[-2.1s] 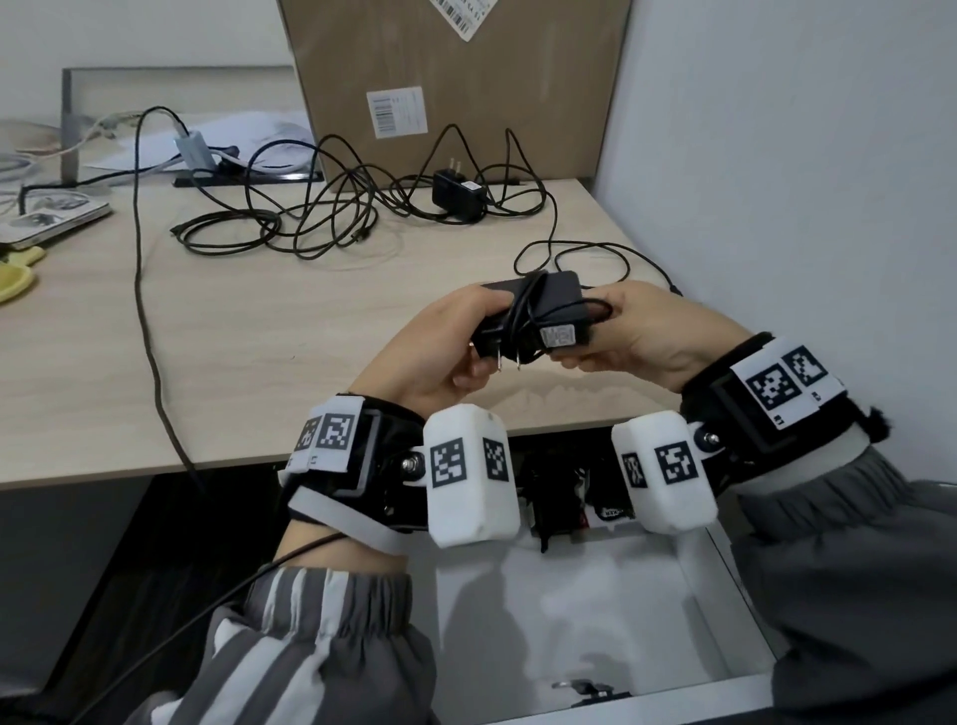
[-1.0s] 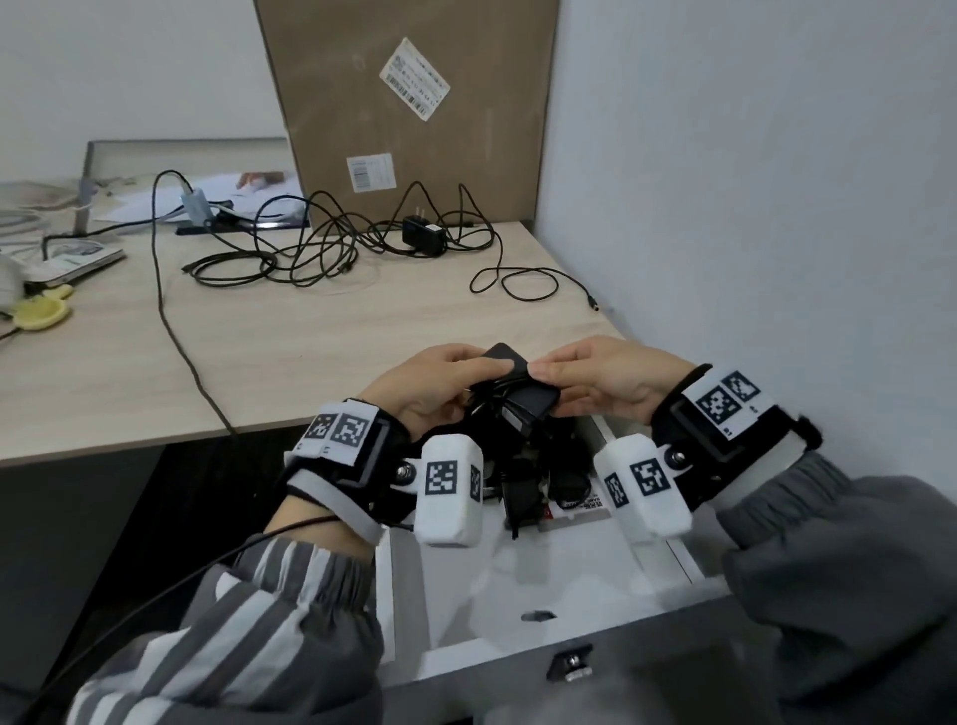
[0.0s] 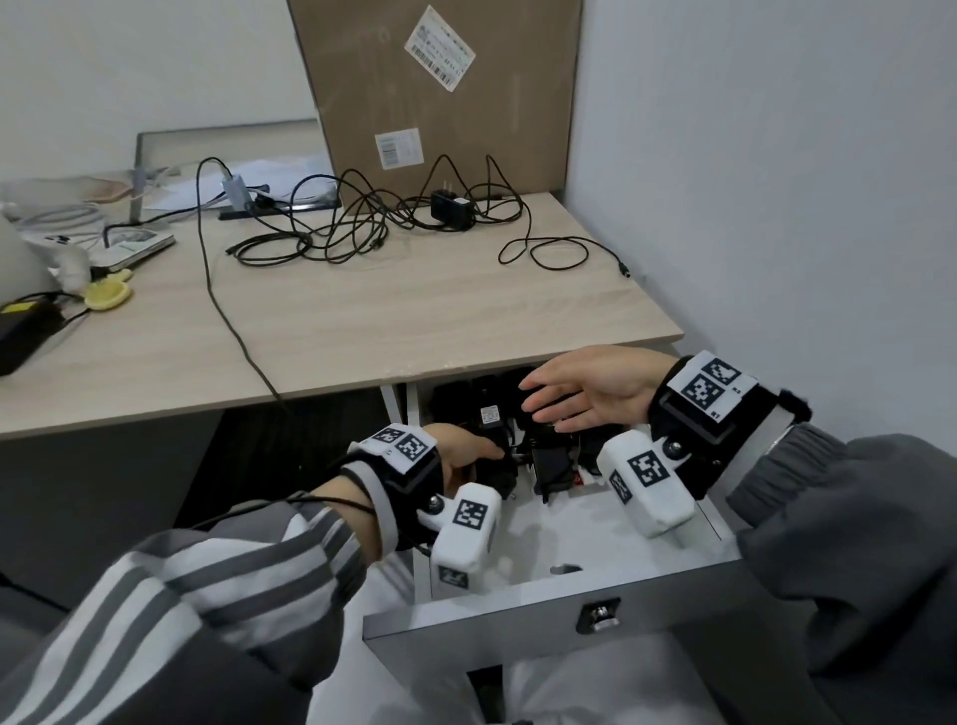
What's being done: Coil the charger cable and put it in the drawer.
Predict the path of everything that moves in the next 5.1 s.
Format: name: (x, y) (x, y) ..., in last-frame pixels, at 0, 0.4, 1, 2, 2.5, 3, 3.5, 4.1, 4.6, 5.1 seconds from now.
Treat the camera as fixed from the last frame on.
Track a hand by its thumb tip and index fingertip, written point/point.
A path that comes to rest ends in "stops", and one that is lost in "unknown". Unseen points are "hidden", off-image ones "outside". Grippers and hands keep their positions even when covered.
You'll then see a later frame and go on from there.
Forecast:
black charger with cable: (496, 471) (489, 467) (471, 458) stops
black charger with cable: (452, 209) (452, 209) (452, 209) (452, 209) (451, 209) (423, 202) (384, 140) (462, 211) (419, 160) (371, 148)
left hand: (505, 451)/(484, 464) (507, 449)/(481, 462) (468, 434)/(465, 428) (400, 218)/(412, 217) (401, 221)/(403, 219) (437, 183)/(451, 204) (401, 115)/(402, 128) (469, 225)/(492, 179) (436, 166)/(418, 153) (367, 149)/(360, 164)
right hand: (533, 376)/(521, 389) (542, 371)/(526, 381) (529, 352)/(520, 362) (457, 208)/(458, 211) (450, 219)/(471, 221) (436, 202)/(438, 213) (463, 218)/(477, 243) (489, 198)/(502, 199) (460, 150)/(448, 158) (437, 209)/(425, 236)

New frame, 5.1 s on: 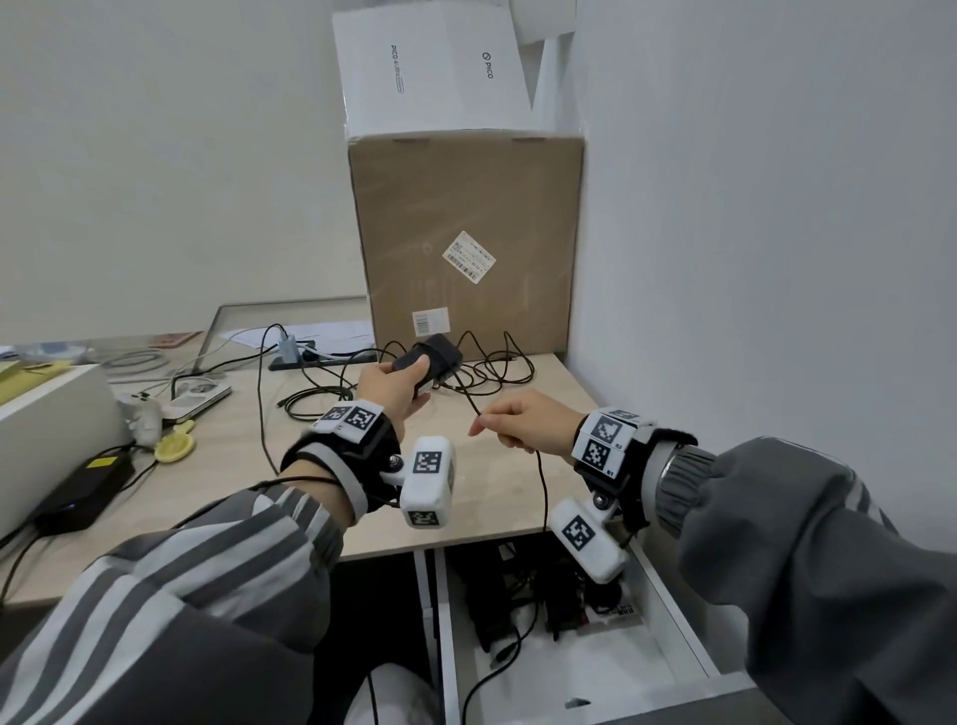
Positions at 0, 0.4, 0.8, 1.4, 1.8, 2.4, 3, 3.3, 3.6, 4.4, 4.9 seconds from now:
black charger with cable: (429, 360) (411, 362) (417, 382) (440, 437) (445, 446) (449, 429) (465, 465) (473, 485) (476, 484) (477, 485) (462, 487)
left hand: (425, 360)/(416, 365) (409, 358)/(394, 373) (414, 384)/(410, 397) (453, 453)/(452, 445) (455, 447)/(451, 452) (453, 422)/(453, 434) (474, 479)/(471, 469) (484, 507)/(473, 487) (486, 512)/(470, 483) (498, 506)/(464, 486) (459, 480)/(460, 486)
right hand: (481, 416)/(471, 436) (460, 439)/(447, 446) (469, 425)/(467, 448) (470, 444)/(464, 466) (480, 441)/(471, 460) (465, 434)/(461, 453) (495, 479)/(491, 473) (493, 474)/(489, 473) (484, 460)/(481, 463) (486, 473)/(472, 462) (494, 473)/(472, 468)

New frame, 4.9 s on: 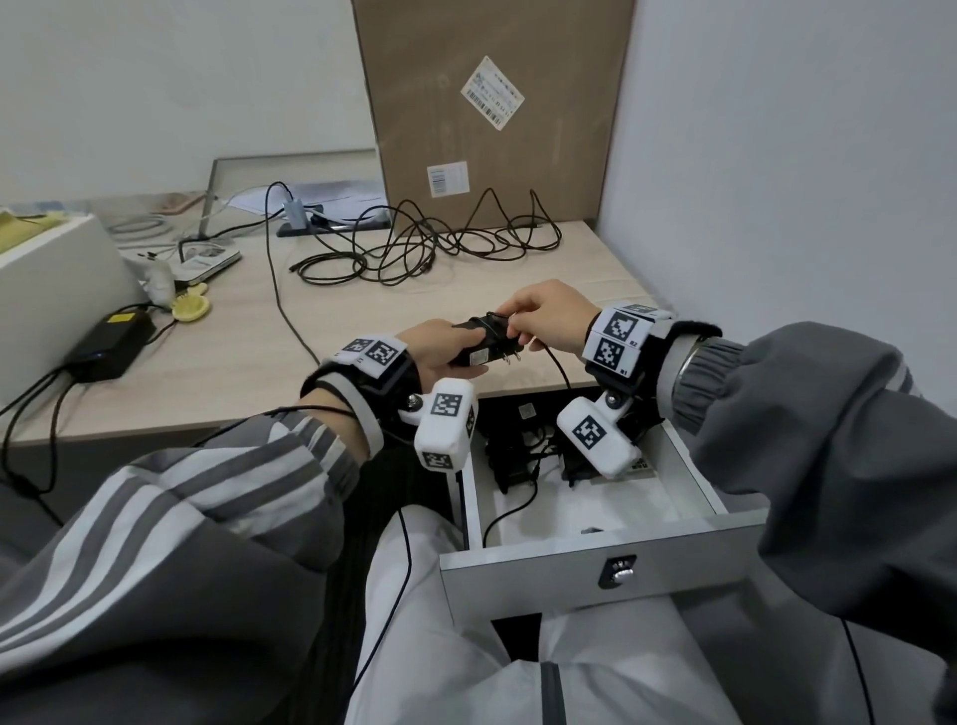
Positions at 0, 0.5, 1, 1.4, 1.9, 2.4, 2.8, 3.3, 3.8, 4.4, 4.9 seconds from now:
black charger with cable: (486, 339) (398, 376) (363, 420) (371, 414) (407, 402) (462, 443) (456, 433) (445, 414) (451, 403) (461, 405) (481, 465)
left hand: (482, 334)/(482, 342) (397, 370)/(406, 369) (358, 409)/(366, 418) (354, 406)/(369, 415) (393, 397)/(406, 406) (463, 432)/(464, 431) (452, 410)/(441, 420) (435, 396)/(434, 403) (429, 400)/(442, 411) (442, 399)/(454, 406) (470, 448)/(488, 454)
right hand: (520, 326)/(497, 321) (423, 369)/(419, 369) (402, 424)/(394, 416) (410, 425)/(414, 430) (425, 427)/(471, 437) (500, 422)/(489, 414) (490, 407)/(472, 399) (471, 436)/(474, 430) (488, 414)/(482, 426) (487, 427)/(488, 443) (513, 450)/(522, 453)

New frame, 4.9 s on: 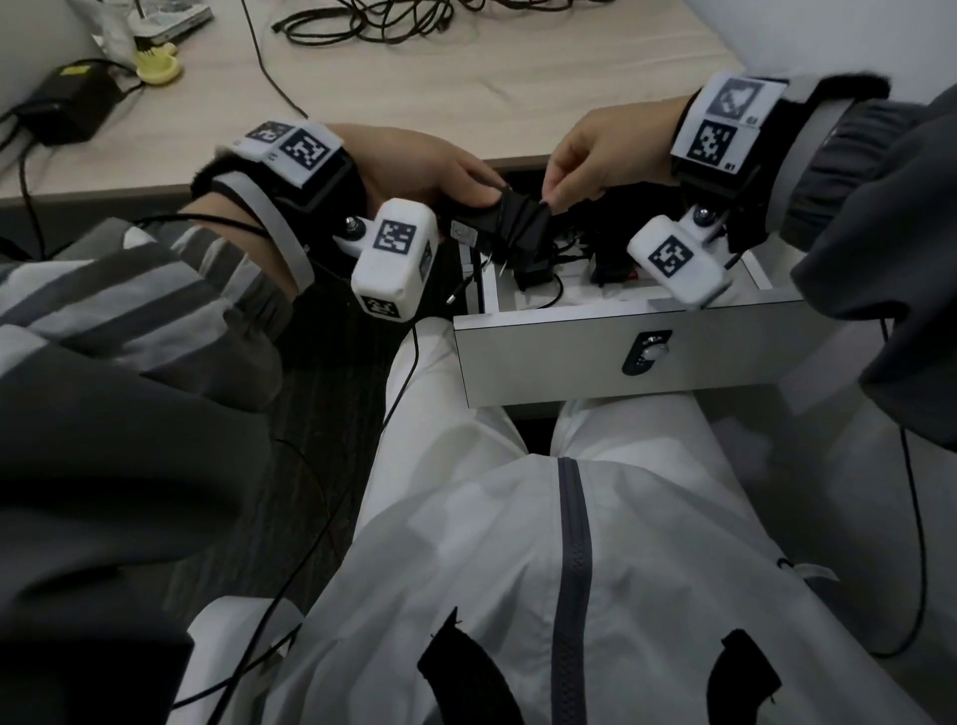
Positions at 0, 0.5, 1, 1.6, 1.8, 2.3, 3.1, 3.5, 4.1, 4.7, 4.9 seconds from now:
black charger with cable: (502, 224) (478, 185) (488, 157) (493, 156) (502, 180) (500, 210) (532, 185) (534, 222) (578, 215) (639, 227) (651, 199)
left hand: (491, 199)/(512, 206) (475, 162)/(472, 174) (467, 144)/(477, 151) (470, 150)/(485, 160) (484, 165)/(511, 177) (503, 183)/(500, 186) (518, 170)/(544, 175) (531, 201)/(545, 202) (585, 187)/(584, 203) (661, 208)/(644, 231) (684, 200)/(662, 229)
right hand: (542, 211)/(552, 213) (516, 178)/(501, 207) (524, 175)/(518, 202) (527, 192)/(522, 216) (531, 210)/(539, 227) (549, 158)/(538, 167) (577, 229)/(578, 221) (593, 218)/(557, 231) (606, 228)/(596, 229) (658, 214)/(647, 222) (668, 216)/(657, 224)

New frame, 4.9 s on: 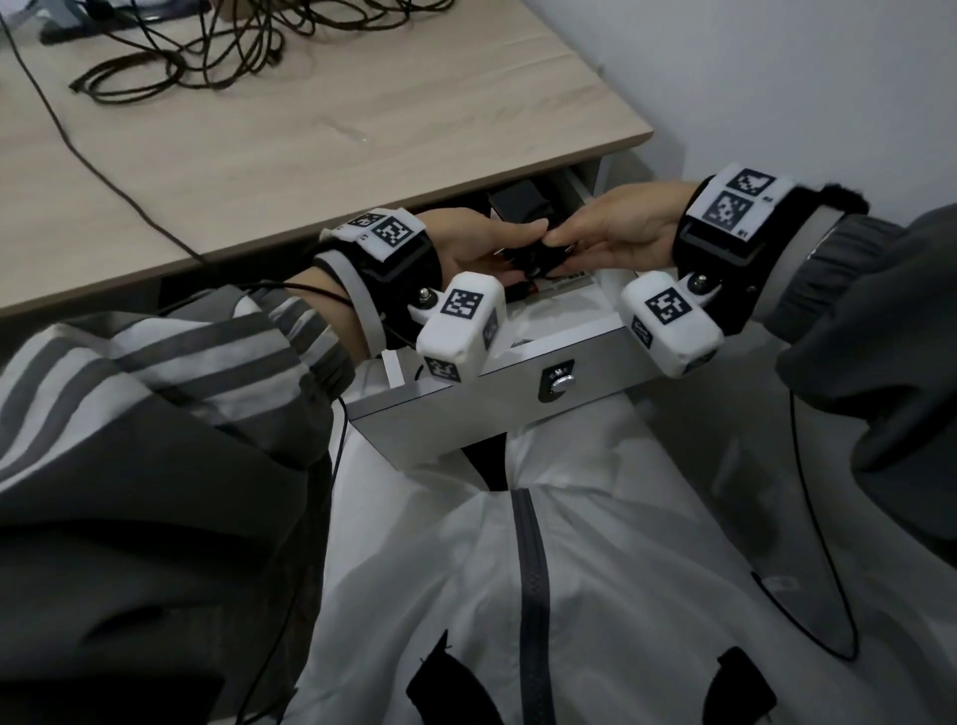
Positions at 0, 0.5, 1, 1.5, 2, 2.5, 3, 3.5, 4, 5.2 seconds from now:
black charger with cable: (525, 227) (469, 253) (428, 250) (411, 242) (403, 247) (423, 215) (451, 223) (473, 219) (472, 240) (352, 265)
left hand: (554, 226)/(543, 251) (482, 267)/(475, 275) (442, 264)/(439, 275) (414, 241)/(428, 258) (427, 242)/(438, 258) (465, 228)/(472, 245) (477, 252)/(486, 237) (482, 240)/(439, 267) (484, 237)/(473, 262) (362, 256)/(351, 277)
right hand: (545, 242)/(537, 249) (538, 245)/(537, 252) (515, 292)/(500, 286) (541, 207)/(547, 241) (441, 226)/(438, 259) (427, 275)/(444, 307) (459, 222)/(465, 245) (487, 212)/(491, 229) (480, 233)/(479, 253) (441, 286)/(409, 283)

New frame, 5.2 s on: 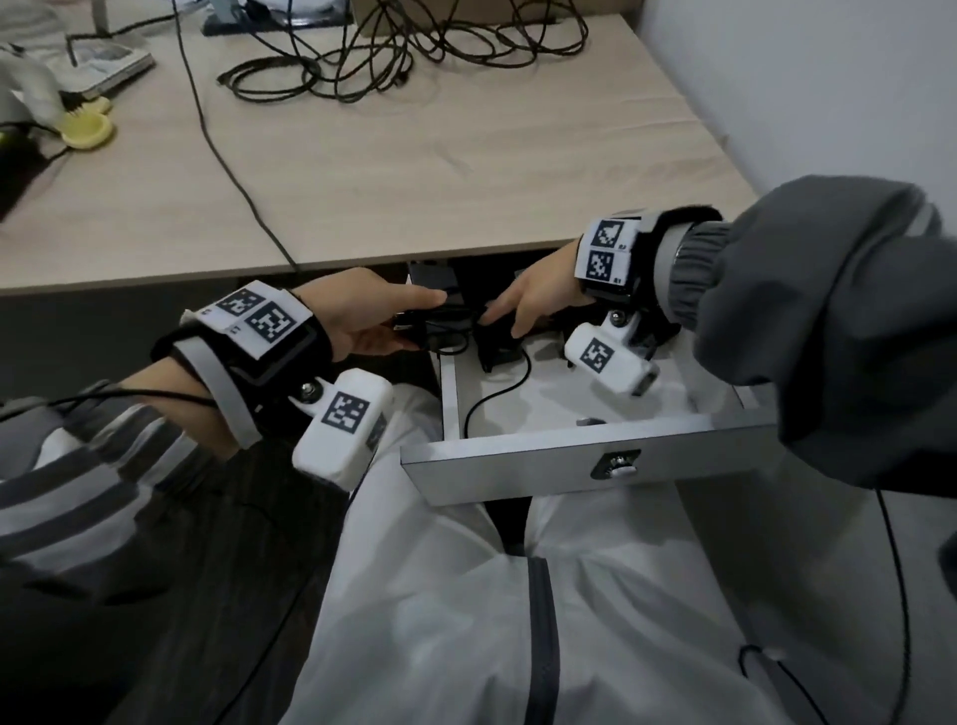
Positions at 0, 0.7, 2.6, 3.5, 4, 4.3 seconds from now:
black charger with cable: (498, 341) (526, 335) (555, 339) (542, 323) stops
black charger with cable: (435, 303) (451, 312) (497, 333) (489, 326) stops
left hand: (446, 295)/(430, 309) (452, 299)/(439, 321) (503, 306)/(501, 310) (476, 236)/(486, 247) (418, 138)/(438, 145) (379, 77)/(393, 84)
right hand: (515, 335)/(483, 322) (515, 338)/(510, 324) (532, 334)/(525, 319) (553, 243)/(553, 263) (498, 127)/(498, 146) (481, 59)/(489, 69)

